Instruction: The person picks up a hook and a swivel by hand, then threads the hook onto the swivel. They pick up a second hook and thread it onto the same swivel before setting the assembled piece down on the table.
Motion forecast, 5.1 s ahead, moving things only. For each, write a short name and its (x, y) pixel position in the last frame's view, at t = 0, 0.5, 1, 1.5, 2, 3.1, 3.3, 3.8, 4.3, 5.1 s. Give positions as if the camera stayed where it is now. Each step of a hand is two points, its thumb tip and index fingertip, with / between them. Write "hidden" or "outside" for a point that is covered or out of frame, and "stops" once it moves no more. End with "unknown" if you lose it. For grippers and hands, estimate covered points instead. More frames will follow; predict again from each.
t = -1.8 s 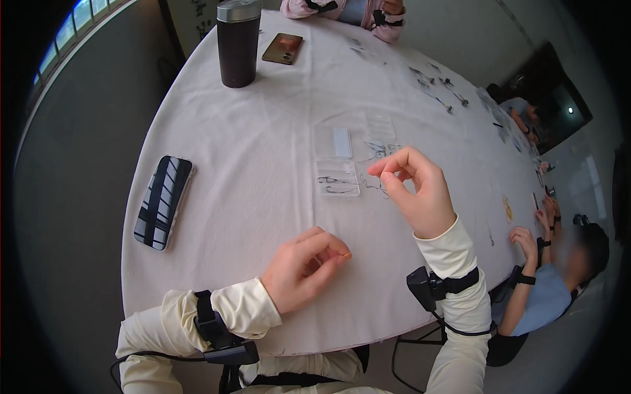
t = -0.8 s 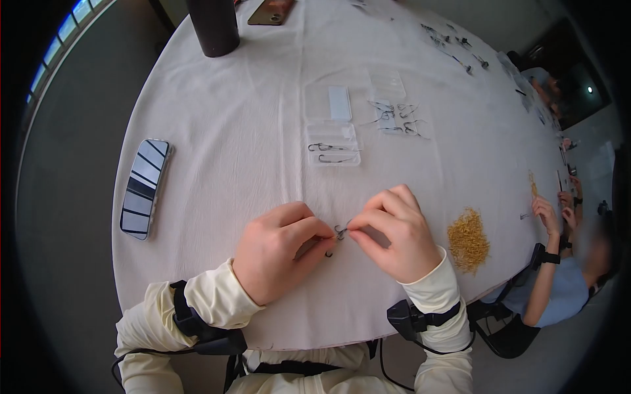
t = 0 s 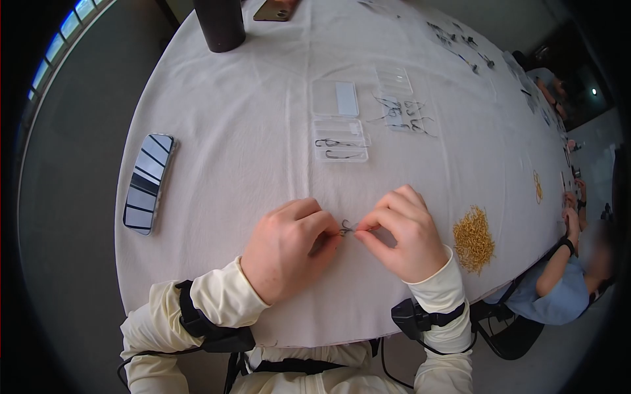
small gold swivel: (340, 239) (340, 240) (337, 237) (339, 237) (328, 213) (324, 210) (326, 211) (334, 225) (333, 232) (338, 232)
dark fishing hook with line loop: (341, 232) (340, 243) (337, 242) (339, 242) (335, 241) (335, 241) (335, 246) (333, 239) (349, 230) (352, 232)
dark fishing hook with line loop: (348, 228) (346, 216) (347, 224) (354, 213) hidden hidden hidden (370, 194) stops
left hand: (328, 239)/(329, 234) (330, 244)/(329, 238) (331, 242)/(327, 234) (330, 242)/(328, 236) (321, 219)/(320, 215) (318, 217)/(321, 214) (320, 220)/(322, 218) (323, 229)/(324, 225) (323, 238)/(322, 238) (324, 239)/(326, 238)
right hand: (363, 233)/(369, 230) (359, 221)/(367, 220) (357, 233)/(363, 233) (369, 213)/(374, 214) (362, 225)/(358, 216) (360, 235)/(352, 227) (349, 242)/(348, 236) (347, 240)/(346, 234) (356, 236)/(359, 228) (367, 231)/(374, 220)

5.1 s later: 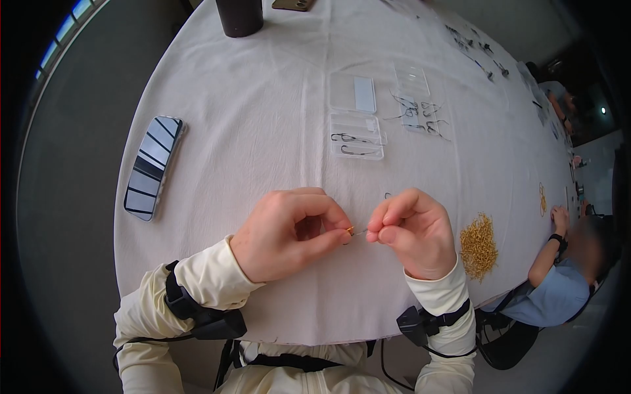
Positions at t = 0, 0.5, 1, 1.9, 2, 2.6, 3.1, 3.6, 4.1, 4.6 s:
small gold swivel: (351, 230) (356, 228) (354, 218) (356, 219) (356, 220) (355, 224) (351, 224) (354, 228) (359, 225) (359, 219)
left hand: (336, 236)/(338, 235) (342, 232)/(343, 230) (347, 231)/(343, 227) (346, 230)/(342, 226) (348, 232)/(343, 227) (343, 233)/(344, 226) (340, 230)/(337, 226) (341, 234)/(339, 229) (345, 231)/(343, 224) (347, 218)/(349, 220)
right hand: (382, 232)/(390, 221) (374, 230)/(387, 204) (383, 219)/(389, 201) (368, 223)/(370, 222) (366, 223)/(369, 220) (363, 227)/(367, 222) (361, 229)/(363, 222) (366, 229)/(369, 224) (365, 228)/(370, 226) (368, 223)/(371, 218)

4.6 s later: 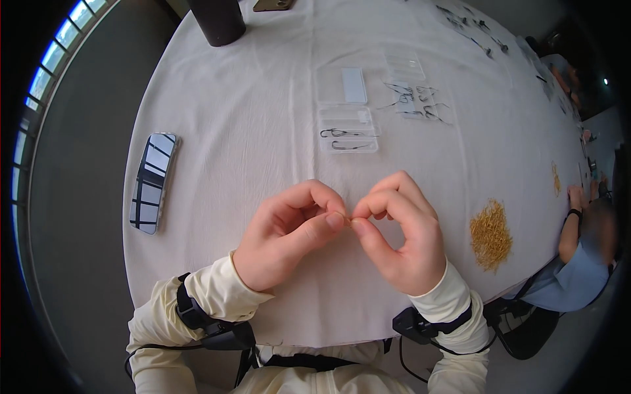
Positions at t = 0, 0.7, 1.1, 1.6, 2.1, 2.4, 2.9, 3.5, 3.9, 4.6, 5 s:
small gold swivel: (348, 219) (335, 216) (325, 207) (328, 214) (332, 216) (327, 205) hidden hidden hidden hidden hidden
dark fishing hook with line loop: hidden (338, 223) (335, 214) (339, 215) (342, 215) (340, 220) (354, 218) (360, 216) stops
left hand: (335, 218)/(338, 220) (314, 189)/(319, 215) (298, 183)/(302, 203) (303, 187)/(304, 207) (304, 188)/(310, 210) (292, 178)/(302, 200) (316, 193)/(318, 201) (340, 222)/(339, 212) (336, 229)/(338, 218) (336, 228)/(344, 222) (330, 229)/(341, 222)
right hand: (360, 221)/(362, 216) (367, 214)/(368, 206) (345, 232)/(341, 211) (346, 225)/(343, 209) (345, 225)/(344, 207) (346, 228)/(348, 215) (361, 226)/(362, 220) (360, 223)/(362, 220) (358, 224)/(365, 223) (366, 222)/(365, 221) (368, 222)/(368, 223)

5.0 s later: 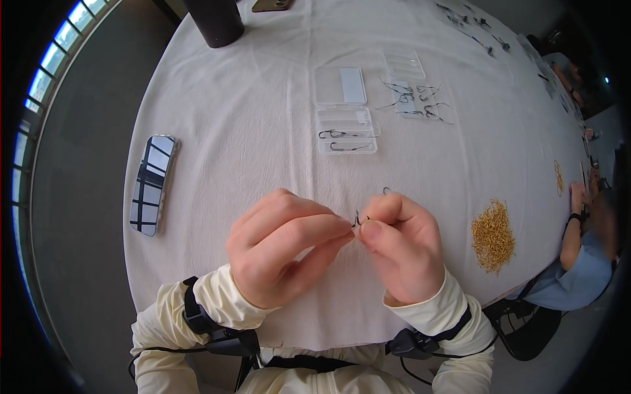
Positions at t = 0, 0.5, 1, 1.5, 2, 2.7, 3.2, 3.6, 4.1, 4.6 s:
small gold swivel: hidden hidden hidden (332, 233) (342, 240) (356, 236) (350, 232) (345, 230) (338, 226) (331, 255)
dark fishing hook with line loop: (359, 220) (355, 223) (350, 224) (337, 215) (349, 226) (359, 215) (355, 209) (352, 210) (351, 217) (344, 224)
left hand: (328, 232)/(337, 226) (341, 240)/(349, 233) (330, 233)/(337, 225) (325, 221)/(325, 212) (336, 229)/(339, 220) (338, 239)/(341, 233) (333, 229)/(338, 218) (333, 229)/(333, 216) (333, 229)/(332, 221) (323, 217)/(331, 223)
right hand: (366, 226)/(366, 226) (365, 232)/(366, 232) (361, 239)/(352, 232) (367, 235)/(360, 219) (356, 233)/(364, 227) (360, 232)/(372, 230) (360, 229)/(357, 223) (365, 239)/(360, 214) (369, 247)/(358, 226) (357, 230)/(357, 214)

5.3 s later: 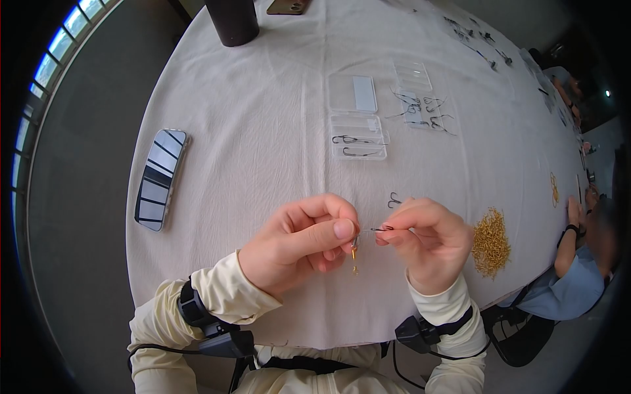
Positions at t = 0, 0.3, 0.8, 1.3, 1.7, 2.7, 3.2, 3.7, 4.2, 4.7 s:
small gold swivel: (354, 258) (356, 250) (367, 251) hidden hidden (366, 223) hidden hidden hidden hidden
dark fishing hook with line loop: (380, 230) (377, 239) (374, 233) (373, 228) (375, 229) (375, 233) (371, 233) (373, 235) (374, 231) (365, 224)
left hand: (346, 221)/(349, 231) (343, 215)/(346, 223) (357, 228)/(360, 226) (358, 227)/(358, 220) (360, 241)/(358, 232) (357, 247)/(364, 239) (358, 248)/(358, 237) (360, 250)/(366, 245) (362, 251)/(368, 234) (343, 231)/(353, 222)
right hand: (377, 234)/(385, 225) (377, 240)/(386, 234) (369, 240)/(380, 234) (373, 236)/(388, 234) (384, 242)/(387, 234) (372, 243)/(388, 231) (377, 246)/(385, 240) (375, 241)/(387, 234) (368, 243)/(386, 230) (381, 247)/(374, 226)

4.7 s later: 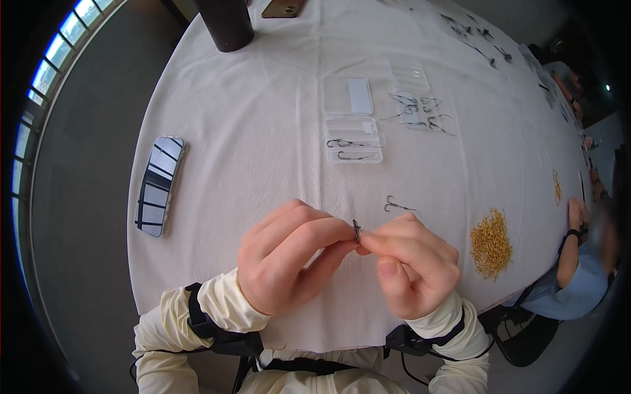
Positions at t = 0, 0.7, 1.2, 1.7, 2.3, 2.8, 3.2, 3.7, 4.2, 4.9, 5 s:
dark fishing hook with line loop: (356, 230) (344, 224) (350, 244) (351, 245) (363, 245) (377, 232) (384, 227) (383, 226) (374, 231) stops
left hand: (334, 237)/(342, 230) (326, 240)/(333, 231) (330, 248)/(332, 243) (332, 250)/(337, 243) (344, 252)/(343, 248) (359, 257)/(356, 242) (358, 262)/(364, 235) (360, 264)/(359, 251) (358, 252)/(365, 236) (353, 243)/(356, 239) (353, 243)/(356, 239)
right hand: (372, 254)/(365, 234) (358, 268)/(349, 232) (361, 244)/(363, 236) (368, 249)/(374, 241) (366, 243)/(376, 242) (383, 226)/(387, 226) (390, 217)/(390, 221) (387, 218)/(392, 222) (378, 228)/(387, 229) stops

